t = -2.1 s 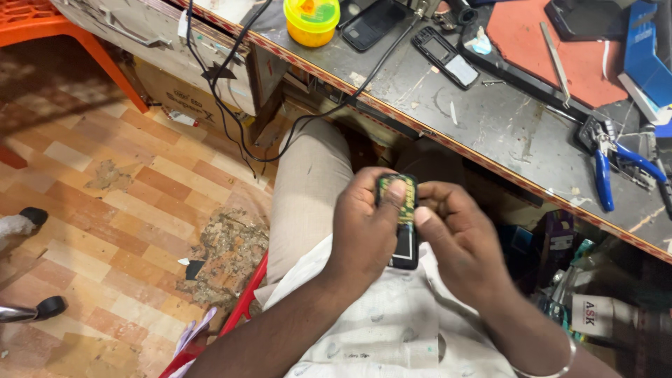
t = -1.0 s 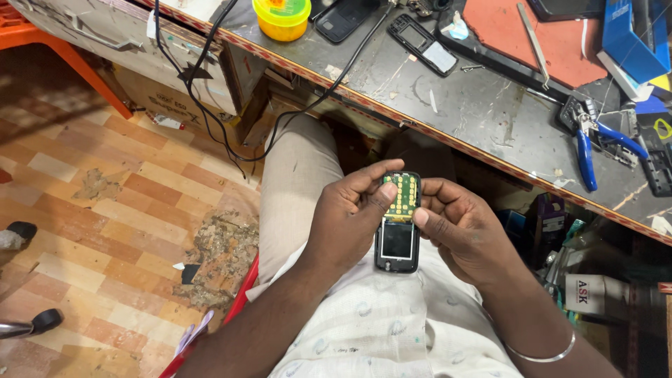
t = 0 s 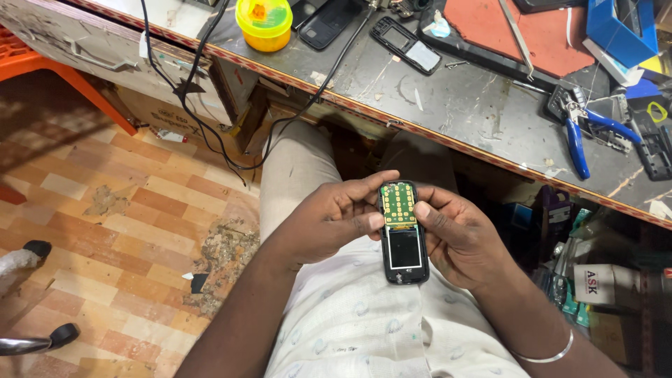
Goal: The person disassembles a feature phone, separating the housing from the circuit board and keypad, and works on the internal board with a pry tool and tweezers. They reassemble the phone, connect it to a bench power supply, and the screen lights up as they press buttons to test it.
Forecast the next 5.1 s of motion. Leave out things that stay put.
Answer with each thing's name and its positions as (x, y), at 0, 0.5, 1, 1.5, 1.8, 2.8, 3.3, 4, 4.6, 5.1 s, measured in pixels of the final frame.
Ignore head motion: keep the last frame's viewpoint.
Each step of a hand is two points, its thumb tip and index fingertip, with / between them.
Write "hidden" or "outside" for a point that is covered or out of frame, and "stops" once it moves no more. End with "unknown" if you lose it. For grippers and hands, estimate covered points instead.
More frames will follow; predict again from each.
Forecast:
feature phone with exposed circuit board: (402, 231) (398, 235) (400, 249) (394, 258) (389, 254) (388, 227) (392, 226) (401, 213) (393, 195) (389, 179)
left hand: (380, 218)/(398, 178) (381, 223)/(395, 184) (386, 237)/(406, 198) (386, 241)/(409, 209) (379, 236)/(400, 206) (378, 213)/(384, 183) (375, 209)/(379, 174) (371, 219)/(388, 195) (385, 203)/(383, 181) (365, 193)/(355, 150)
right hand: (423, 207)/(398, 197) (418, 233)/(408, 183) (422, 233)/(414, 201) (415, 243)/(409, 215) (415, 241)/(411, 215) (394, 198)/(378, 194) (415, 223)/(396, 188) (406, 214)/(408, 198) (410, 189)/(403, 175) (418, 181)/(415, 166)

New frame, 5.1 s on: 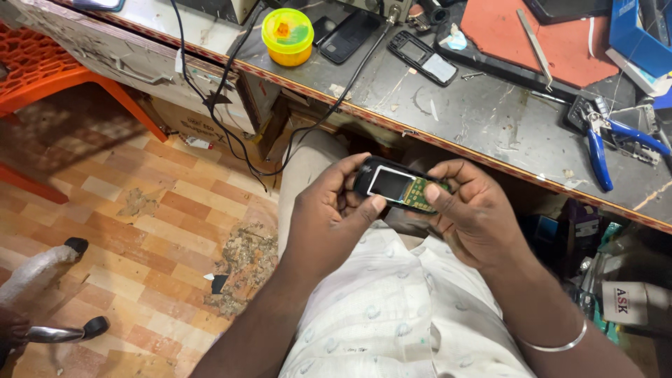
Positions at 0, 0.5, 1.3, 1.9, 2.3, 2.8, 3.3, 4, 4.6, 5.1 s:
feature phone with exposed circuit board: (404, 188) (386, 211) (389, 215) (391, 192) (384, 187) (347, 174) (331, 188) (348, 204) (350, 201) (319, 175)
phone battery: (322, 28) (322, 28) (322, 28) (322, 28) (322, 28) (322, 28) (322, 28) (322, 28) (322, 28) (330, 41)
left hand: (380, 201)/(371, 160) (371, 201)/(377, 171) (383, 205)/(382, 174) (377, 205)/(383, 187) (375, 201)/(376, 188) (366, 177)/(346, 169) (318, 166)/(344, 158) (335, 182)/(357, 170) (343, 183)/(359, 183) (297, 145)/(334, 141)
right hand: (434, 190)/(431, 175) (398, 224)/(390, 206) (405, 213)/(394, 190) (403, 188)/(395, 175) (390, 208)/(387, 193) (362, 217)/(358, 201) (435, 141)/(443, 129) (489, 139)/(495, 130) (491, 131)/(500, 122) (296, 23)/outside

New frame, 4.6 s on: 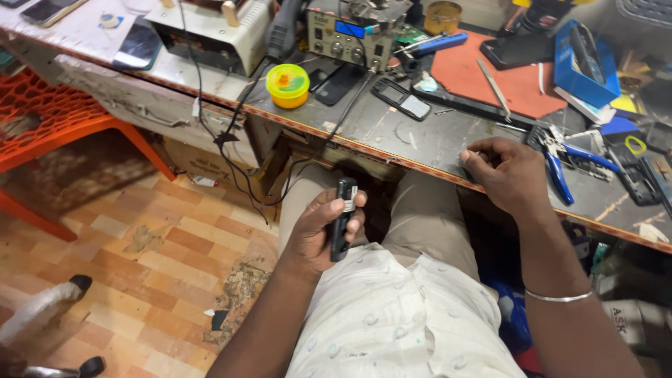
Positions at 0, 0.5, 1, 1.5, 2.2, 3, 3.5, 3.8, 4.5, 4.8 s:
feature phone with exposed circuit board: (342, 218) (315, 197) (302, 190) (300, 188) (312, 189) (321, 181) (273, 169) (204, 163) (179, 132) (205, 137)
phone battery: (317, 79) (323, 88) (330, 99) (337, 111) (317, 206) hidden hidden hidden hidden hidden
left hand: (336, 202)/(349, 203) (296, 172)/(328, 168) (278, 168)/(312, 157) (276, 167)/(307, 154) (288, 171)/(317, 163) (321, 189)/(303, 167) (281, 180)/(274, 166) (219, 163)/(208, 150) (199, 119)/(192, 98) (227, 136)/(229, 115)
right hand: (462, 156)/(470, 149) (294, 76)/(289, 56) (311, 96)/(296, 73) (340, 108)/(339, 91) (321, 205)/(320, 189) (336, 210)/(333, 189) (340, 210)/(338, 196) (320, 248)/(318, 236) (315, 260)/(313, 251) (312, 264)/(310, 253)

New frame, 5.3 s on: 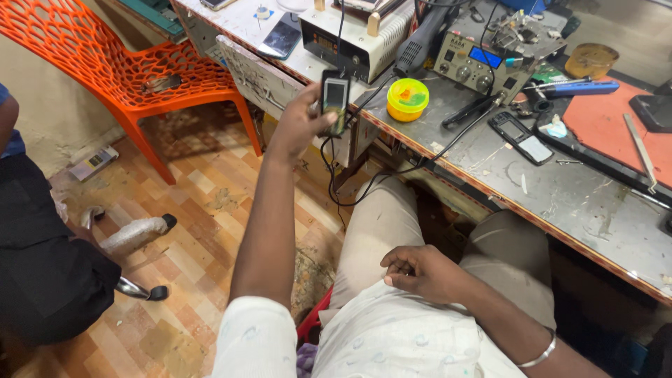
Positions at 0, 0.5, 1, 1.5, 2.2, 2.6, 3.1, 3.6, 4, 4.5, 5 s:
feature phone with exposed circuit board: (334, 103) (313, 174) (285, 117) (276, 121) (333, 152) (384, 179) (382, 178) (372, 174) stops
dark charging cable: (330, 163) (364, 183) (390, 199) (429, 205) (467, 209) (423, 283) (416, 217) (422, 235) (423, 237) (419, 236) (416, 232)
left hand: (362, 104)/(358, 69) (321, 185)/(332, 161) (287, 119)/(293, 114) (274, 113)/(285, 110) (340, 162)/(335, 152) (380, 180)/(382, 185) (383, 180)/(386, 183) (388, 183)/(378, 177) stops
right hand: (384, 281)/(383, 269) (371, 255)/(378, 216) (482, 252)/(470, 244) (586, 264)/(585, 245) (478, 227)/(478, 191) (423, 228)/(432, 221) (421, 225)/(427, 220) (422, 225)/(423, 219) (427, 222)/(428, 219) (422, 222)/(424, 220) (423, 221)/(422, 217)

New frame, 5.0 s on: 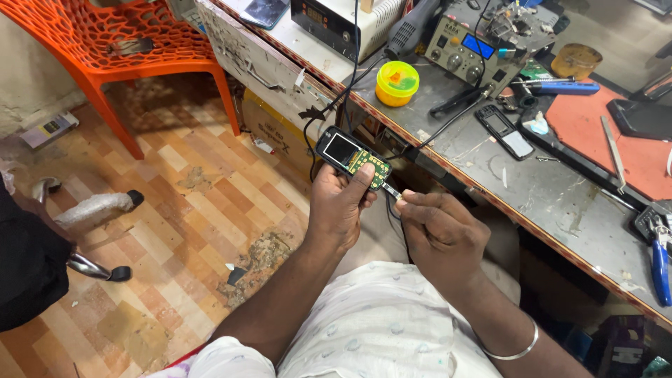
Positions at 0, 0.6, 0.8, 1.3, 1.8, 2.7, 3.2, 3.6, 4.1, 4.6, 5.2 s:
feature phone with exposed circuit board: (354, 158) (351, 154) (349, 154) (351, 156) (339, 143) (314, 133) (302, 127) (302, 129) (328, 148) (324, 155) (326, 155)
dark charging cable: (396, 215) (391, 215) (390, 215) (390, 215) (384, 205) (346, 256) (337, 259) (337, 259) (343, 264) (341, 272) (340, 271)
left hand: (368, 166)/(362, 162) (367, 164)/(360, 160) (366, 164)/(360, 160) (366, 165)/(359, 162) (353, 154)/(348, 148) (321, 142)/(326, 146) (308, 137)/(312, 133) (315, 142)/(309, 134) (341, 162)/(333, 149) (332, 170)/(329, 160) (332, 170)/(329, 161)
right hand: (403, 207)/(402, 202) (403, 207)/(401, 199) (400, 206)/(398, 201) (400, 206)/(399, 200) (378, 215)/(407, 170) (409, 208)/(409, 196) (390, 239)/(396, 239) (392, 238)/(397, 239) (405, 246)/(410, 230) (477, 255)/(486, 237) (476, 260)/(483, 244)

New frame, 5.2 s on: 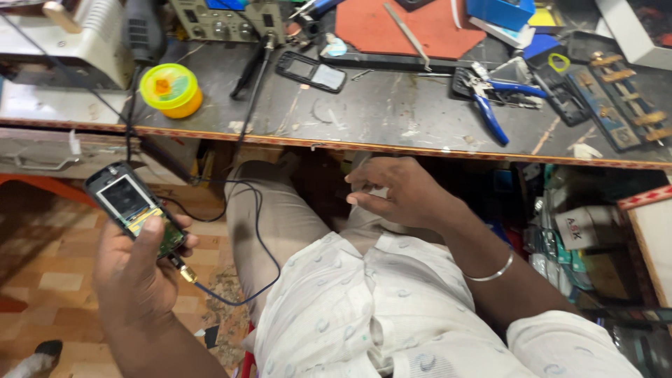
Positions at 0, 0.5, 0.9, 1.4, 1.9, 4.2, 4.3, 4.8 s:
feature phone with exposed circuit board: (136, 210) (128, 226) (132, 223) (135, 216) (141, 226) (210, 186) (219, 185) (225, 188)
dark charging cable: (239, 302) (267, 286) (268, 285) (275, 275) (275, 277) (281, 277) stops
white keypad membrane sheet: hidden hidden hidden hidden hidden hidden (343, 209) (248, 211)
left hand: (151, 222)/(151, 210) (137, 222)/(154, 229) (141, 222)/(160, 227) (158, 209)/(172, 213) (162, 188)/(196, 201) (218, 223)/(215, 176) (228, 226)/(223, 176) (238, 230)/(227, 182)
right hand: (351, 202)/(351, 182) (393, 179)/(383, 157) (584, 106)/(606, 89) (511, 102)/(527, 74) (593, 136)/(660, 104) unknown

